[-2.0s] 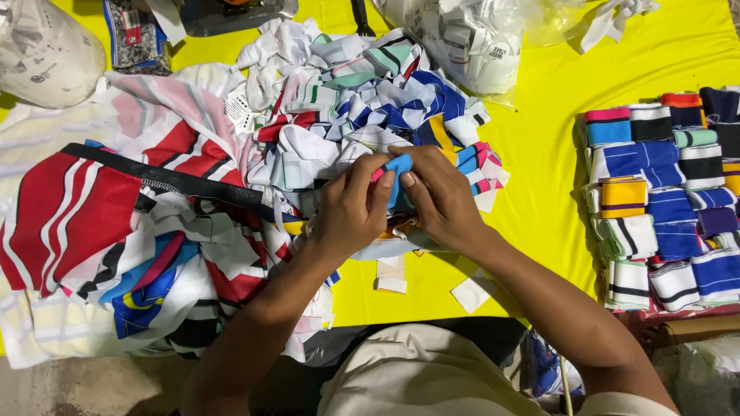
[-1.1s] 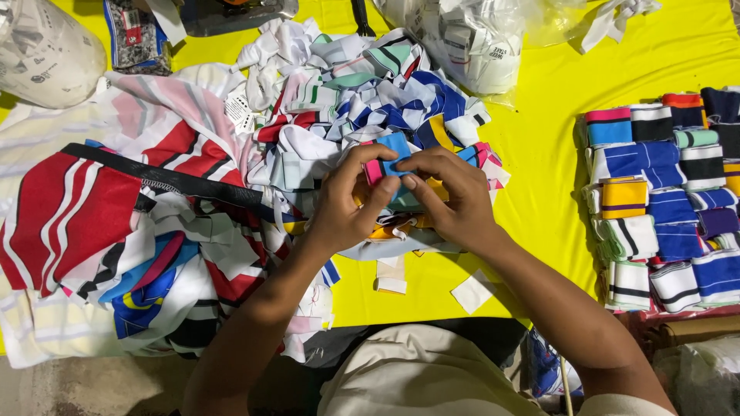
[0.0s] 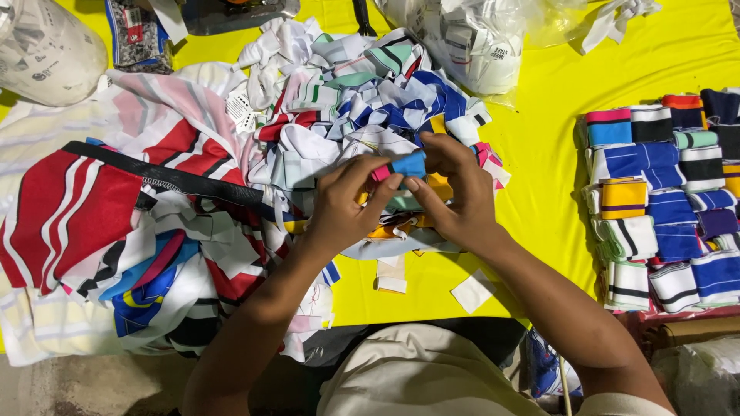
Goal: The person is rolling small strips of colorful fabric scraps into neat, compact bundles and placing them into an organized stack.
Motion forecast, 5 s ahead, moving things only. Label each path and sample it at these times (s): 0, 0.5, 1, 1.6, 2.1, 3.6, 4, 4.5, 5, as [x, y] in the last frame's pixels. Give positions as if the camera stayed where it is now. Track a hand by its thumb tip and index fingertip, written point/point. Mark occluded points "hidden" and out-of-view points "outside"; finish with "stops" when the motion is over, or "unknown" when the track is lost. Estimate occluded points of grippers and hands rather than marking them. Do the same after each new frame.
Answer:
blue and pink fabric strip: [400, 168] [400, 152] [399, 158] [406, 164] [400, 176] [397, 168] [400, 171] [406, 170] [417, 173]
left hand: [397, 175]/[401, 165] [399, 180]/[401, 157] [396, 174]/[404, 157] [396, 180]/[404, 160] [388, 178]/[394, 140] [393, 175]/[391, 159] [396, 180]/[393, 164] [393, 173]/[392, 157] [403, 176]/[402, 157]
right hand: [418, 178]/[431, 137] [410, 174]/[411, 160] [411, 170]/[405, 155] [415, 168]/[409, 151] [407, 182]/[403, 166] [410, 170]/[405, 157] [408, 173]/[406, 160] [417, 164]/[413, 154] [429, 159]/[423, 148]

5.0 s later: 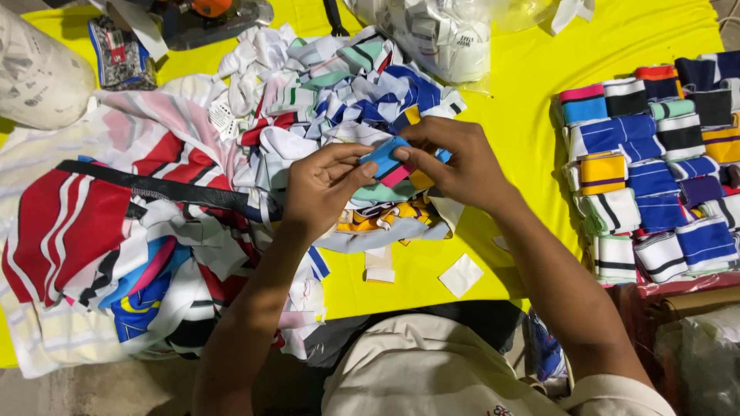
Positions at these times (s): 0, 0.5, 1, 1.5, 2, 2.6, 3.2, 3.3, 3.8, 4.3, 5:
blue and pink fabric strip: [387, 162] [399, 173] [490, 171] [656, 114] [668, 131] [647, 147] stops
blue and pink fabric strip: [444, 155] [444, 155] [444, 155] [444, 155] [444, 155] [444, 155] [440, 157] [434, 149] [374, 120] [370, 155] [386, 148]
left hand: [376, 166]/[375, 148] [390, 190]/[395, 164] [486, 183]/[480, 170] [637, 122]/[630, 112] [648, 133]/[633, 134] [624, 144]/[618, 137] [438, 161]/[437, 151] [428, 150]/[432, 139] [310, 98]/[327, 97] [311, 120]/[330, 126] [379, 152]/[368, 117]
right hand: [400, 147]/[393, 138] [411, 166]/[403, 153] [501, 170]/[502, 157] [668, 114]/[677, 112] [680, 139]/[691, 112] [660, 134]/[660, 129] [466, 165]/[453, 152] [454, 155]/[445, 147] [437, 97]/[424, 84] [435, 107]/[426, 71] [403, 157]/[400, 143]

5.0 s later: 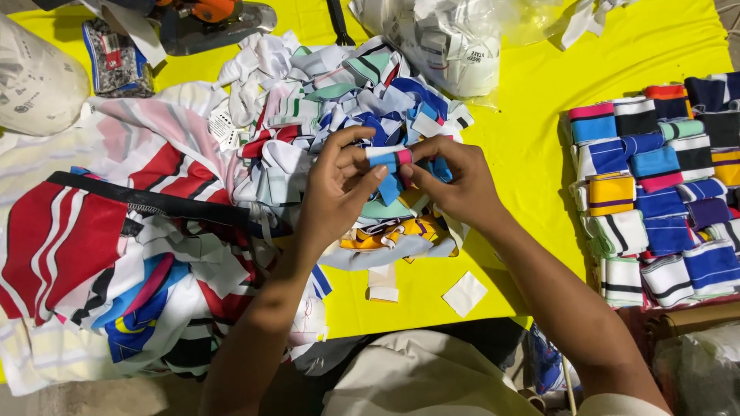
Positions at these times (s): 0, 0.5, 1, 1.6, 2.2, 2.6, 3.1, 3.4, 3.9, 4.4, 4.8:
left hand: [384, 171]/[373, 134] [387, 169]/[390, 158] [383, 164]/[385, 149] [396, 179]/[388, 147] [384, 167]/[381, 156] [388, 168]/[394, 154] [384, 167]/[387, 152] [387, 170]/[388, 161] [389, 172]/[391, 169] [378, 170]/[376, 151] [368, 165]/[360, 161]
right hand: [408, 174]/[406, 160] [403, 168]/[396, 142] [403, 169]/[398, 159] [411, 174]/[407, 157] [406, 171]/[405, 153] [404, 169]/[398, 151] [406, 168]/[400, 148] [405, 168]/[396, 152] [408, 167]/[397, 162] [412, 169]/[411, 142] [412, 171]/[423, 151]

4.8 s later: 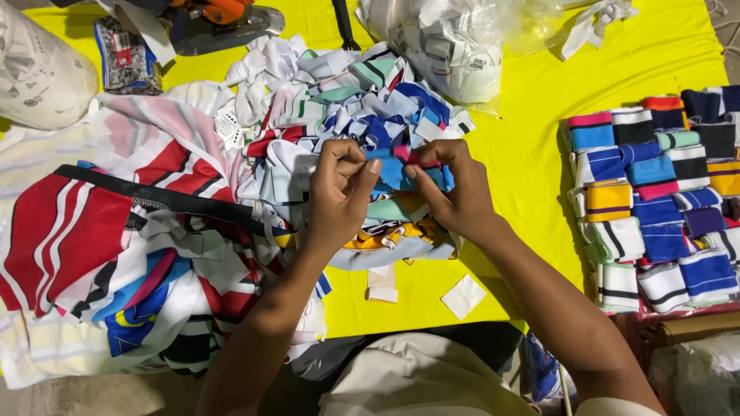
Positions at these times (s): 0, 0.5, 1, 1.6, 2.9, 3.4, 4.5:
blue and pink fabric strip: [395, 168] [397, 156] [397, 153] [394, 164] stops
left hand: [371, 165]/[363, 161] [387, 169]/[388, 150] [399, 178]/[394, 153] [390, 168]/[395, 159] [391, 172]/[396, 154] [387, 168]/[393, 158] [381, 171]/[380, 149]
right hand: [414, 173]/[425, 153] [412, 173]/[407, 156] [410, 173]/[404, 156] [408, 175]/[401, 165] [414, 168]/[411, 159] [412, 169]/[403, 164] [419, 169]/[424, 150]

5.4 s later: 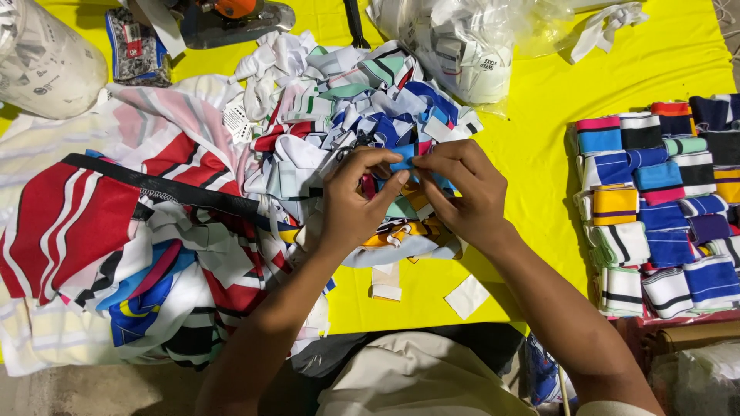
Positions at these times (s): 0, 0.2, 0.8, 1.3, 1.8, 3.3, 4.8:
left hand: [406, 172]/[399, 158] [402, 169]/[402, 162] [382, 163]/[383, 155] [385, 165]/[387, 156] [400, 171]/[393, 138] [387, 166]/[384, 151] [400, 167]/[400, 161]
right hand: [419, 169]/[413, 160] [420, 171]/[416, 165] [421, 178]/[418, 170] [420, 180]/[407, 173] [425, 167]/[417, 149] [430, 167]/[433, 146] [419, 171]/[411, 158]

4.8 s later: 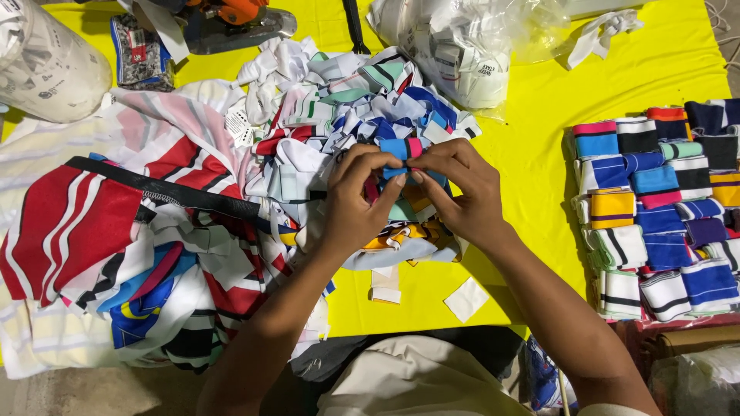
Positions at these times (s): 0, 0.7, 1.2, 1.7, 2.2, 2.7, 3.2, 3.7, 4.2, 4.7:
blue and pink fabric strip: [400, 156] [400, 170] [409, 169] [395, 161] [405, 166] [409, 176] [405, 170] [401, 161] stops
left hand: [399, 171]/[399, 164] [401, 181]/[394, 154] [391, 167]/[389, 161] [388, 171]/[377, 137] [402, 181]/[394, 158] [412, 192]/[415, 154] [394, 172]/[385, 164] [397, 179]/[395, 169] [411, 190]/[409, 159] [404, 179]/[406, 167]
right hand: [418, 175]/[410, 162] [425, 175]/[426, 149] [411, 175]/[417, 144] [407, 181]/[413, 158] [417, 182]/[412, 168] [423, 181]/[409, 176] [416, 179]/[410, 157] [416, 179]/[413, 151] [420, 175]/[411, 148] [420, 179]/[405, 151]

